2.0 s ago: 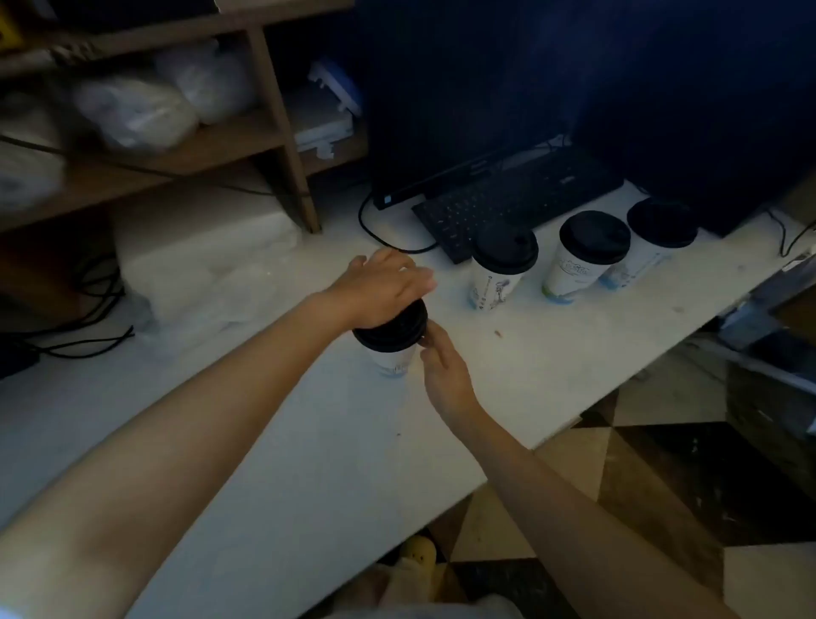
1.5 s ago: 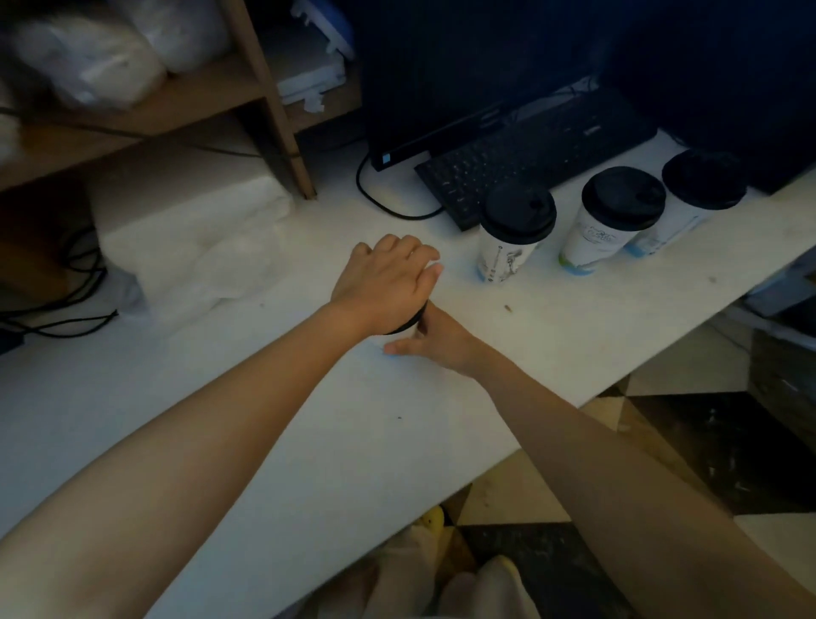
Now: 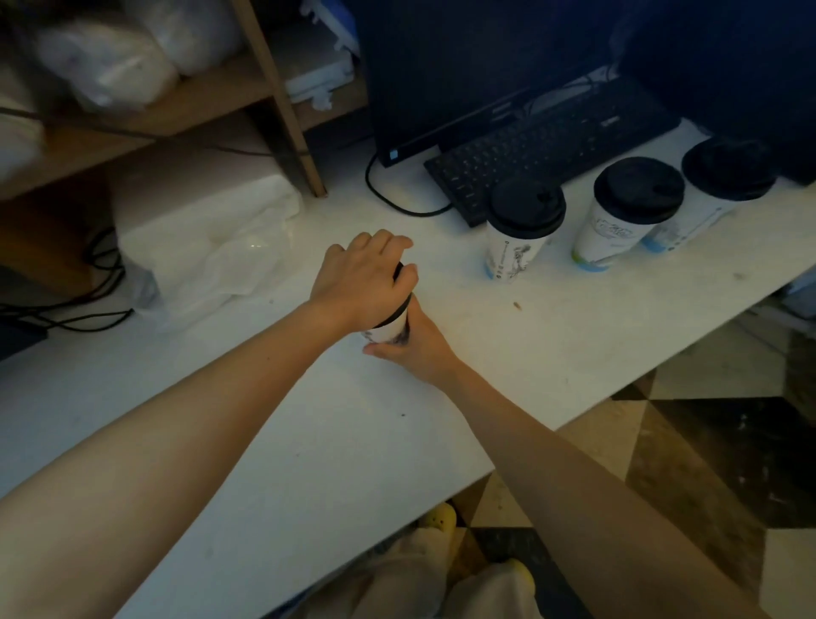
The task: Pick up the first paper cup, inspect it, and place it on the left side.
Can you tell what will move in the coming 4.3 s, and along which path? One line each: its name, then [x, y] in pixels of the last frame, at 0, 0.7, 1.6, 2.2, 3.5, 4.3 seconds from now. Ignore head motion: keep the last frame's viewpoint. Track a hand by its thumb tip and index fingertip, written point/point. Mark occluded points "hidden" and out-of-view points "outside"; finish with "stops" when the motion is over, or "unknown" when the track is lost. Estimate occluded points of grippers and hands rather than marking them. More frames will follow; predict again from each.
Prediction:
white paper cup with black lid: [388, 322] [420, 143] outside outside [448, 40] outside
left hand: [408, 258]/[407, 234] outside outside unknown
right hand: [363, 347]/[383, 288] [395, 219]/[438, 131] outside outside [509, 5]/outside outside

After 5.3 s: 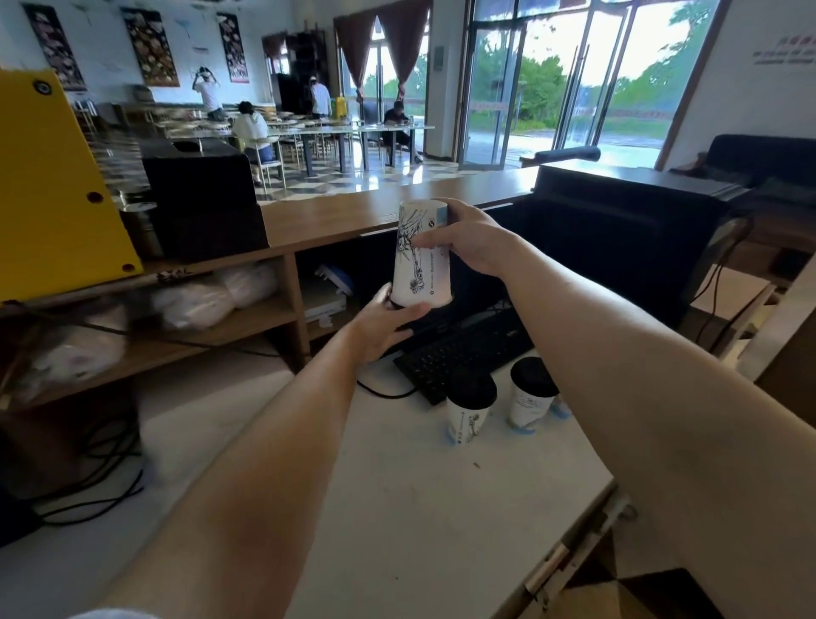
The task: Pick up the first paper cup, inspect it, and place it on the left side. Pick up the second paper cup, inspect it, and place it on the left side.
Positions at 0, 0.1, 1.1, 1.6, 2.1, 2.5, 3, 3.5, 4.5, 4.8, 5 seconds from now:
white paper cup with black lid: [421, 259] [421, 247] [380, 324] [354, 322] [355, 272] [351, 301] [333, 383] [320, 431] stops
left hand: [433, 304]/[415, 287] [428, 292]/[425, 313] [367, 315]/[373, 319] [354, 310]/[351, 295] [361, 272]/[360, 247] [355, 307]/[349, 277] [339, 391]/[325, 360] [327, 449]/[300, 414] [458, 368]/[445, 373] [457, 376]/[445, 374] [439, 393]/[430, 390]
right hand: [414, 248]/[418, 214] [419, 233]/[424, 200] [409, 342]/[414, 328] [359, 343]/[354, 322] [350, 300]/[367, 266] [349, 330]/[363, 299] [333, 415]/[342, 378] [323, 464]/[332, 420] [473, 434]/[486, 411] [464, 420]/[470, 387] [458, 438]/[454, 404]

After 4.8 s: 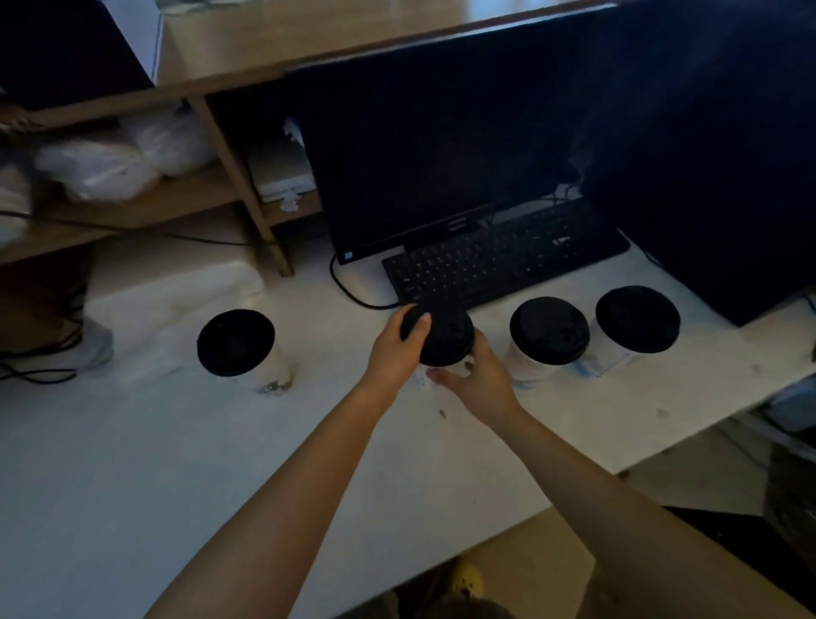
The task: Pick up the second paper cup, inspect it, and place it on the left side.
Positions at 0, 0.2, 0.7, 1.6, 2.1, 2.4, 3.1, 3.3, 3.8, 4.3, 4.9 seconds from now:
white paper cup with black lid: [439, 345] [411, 360] [396, 369] [381, 379] [386, 381] [385, 381] [385, 387] [396, 387] [392, 387] [379, 388] [391, 386]
left hand: [427, 312]/[420, 301] [394, 333]/[391, 321] [375, 324]/[384, 323] [381, 287]/[373, 310] [376, 322]/[389, 337] [378, 319]/[392, 325] [422, 335]/[409, 311] [419, 334]/[405, 310] [423, 338]/[415, 311] [401, 342]/[399, 336] [400, 326]/[392, 326]
right hand: [426, 369]/[453, 323] [409, 391]/[421, 345] [396, 321]/[387, 327] [405, 366]/[413, 362] [398, 330]/[383, 337] [398, 331]/[381, 338] [397, 416]/[415, 365] [374, 415]/[393, 354] [372, 407]/[393, 352] [368, 417]/[389, 375] [366, 420]/[388, 363]

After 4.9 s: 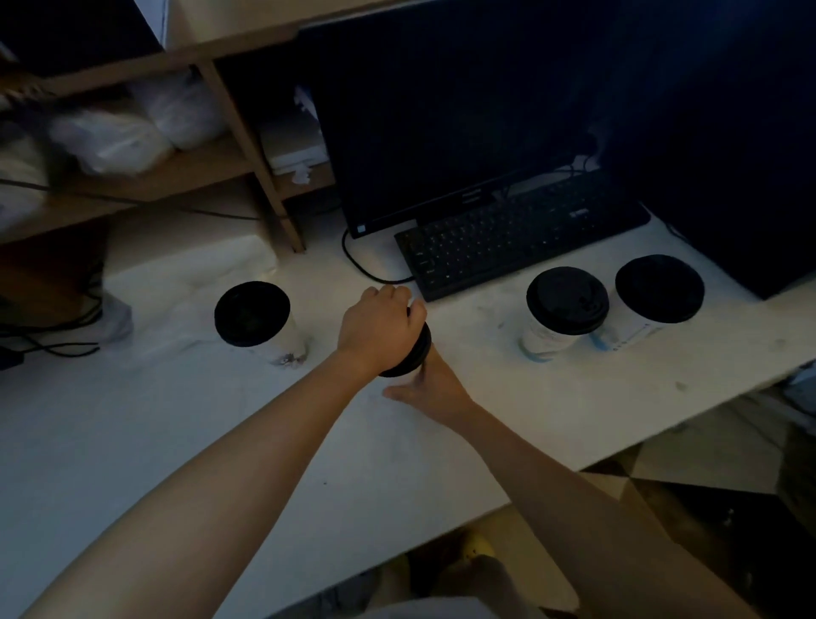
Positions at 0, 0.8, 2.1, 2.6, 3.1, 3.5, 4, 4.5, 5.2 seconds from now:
white paper cup with black lid: [404, 357] [401, 281] [417, 140] [418, 166] [430, 182] [423, 173] [421, 173] [435, 171] [426, 38]
left hand: [413, 298]/[405, 299] [415, 184]/[393, 239] [311, 72]/[321, 44] [381, 143]/[363, 108] [390, 200]/[364, 85] [359, 146]/[377, 148] [393, 217]/[365, 94] [405, 203]/[377, 139] [440, 134]/[394, 71]
right hand: [379, 391]/[400, 337] [383, 324]/[411, 274] [482, 102]/[471, 116] [489, 118]/[471, 117] [480, 137]/[479, 144] [465, 169]/[474, 97] [482, 120]/[458, 149] [483, 143]/[464, 129] outside

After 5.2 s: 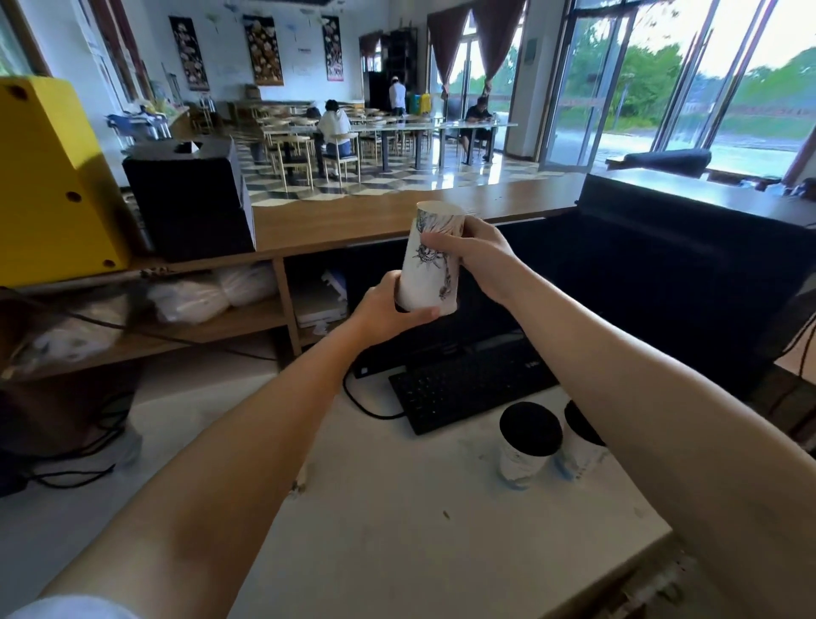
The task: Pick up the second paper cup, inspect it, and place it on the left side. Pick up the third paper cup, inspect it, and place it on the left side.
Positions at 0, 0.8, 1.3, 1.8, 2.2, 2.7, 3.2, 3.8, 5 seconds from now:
white paper cup with black lid: [430, 262] [430, 255] [413, 249] [419, 225] [399, 243] [366, 379] [348, 433] stops
left hand: [437, 310]/[407, 273] [441, 296]/[401, 268] [391, 245]/[416, 259] [429, 222]/[404, 192] [411, 252]/[396, 223] [385, 389]/[349, 367] [364, 448]/[336, 425] [355, 478]/[354, 478] [504, 427]/[516, 417]
right hand: [423, 240]/[430, 229] [412, 236]/[431, 221] [429, 253]/[445, 231] [422, 254]/[426, 221] [397, 273]/[412, 235] [371, 411]/[378, 371] [355, 471]/[360, 424] [376, 468]/[381, 433] [514, 468]/[536, 440]

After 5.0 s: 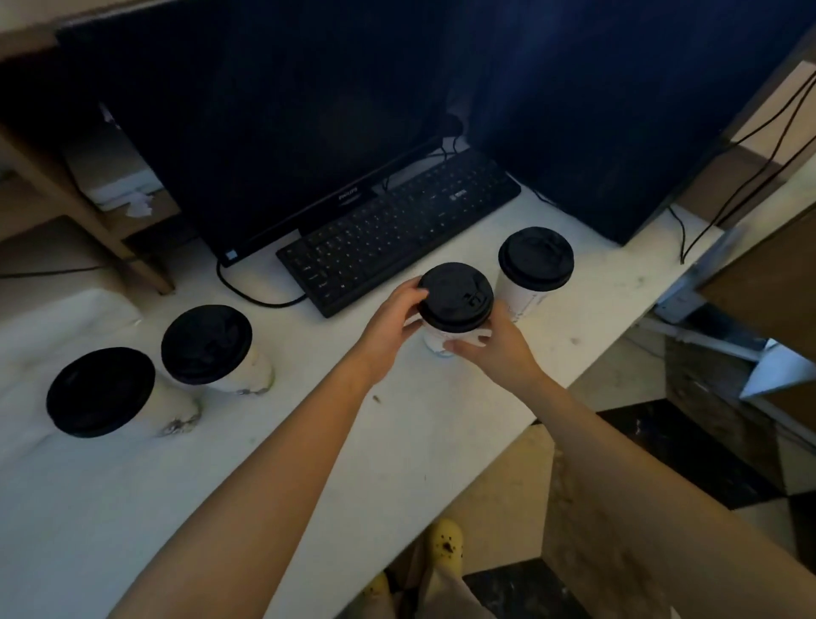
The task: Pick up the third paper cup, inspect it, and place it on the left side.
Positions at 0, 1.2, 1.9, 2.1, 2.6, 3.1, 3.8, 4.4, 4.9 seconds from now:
white paper cup with black lid: [453, 308] [429, 330] [438, 337] [438, 337] [435, 341] [442, 346] [428, 348] [425, 349] [446, 304]
left hand: [426, 296]/[441, 278] [450, 277]/[411, 257] [431, 271]/[434, 287] [431, 271]/[432, 284] [469, 283]/[461, 263] [461, 287]/[454, 271] [456, 297]/[442, 285] [444, 291]/[435, 269] [488, 232]/[461, 187]
right hand: [443, 339]/[467, 297] [463, 301]/[456, 306] [449, 285]/[437, 294] [451, 286]/[438, 294] [456, 358]/[457, 323] [421, 371]/[428, 313] [405, 379]/[428, 321] [408, 380]/[414, 325] [423, 337]/[440, 278]

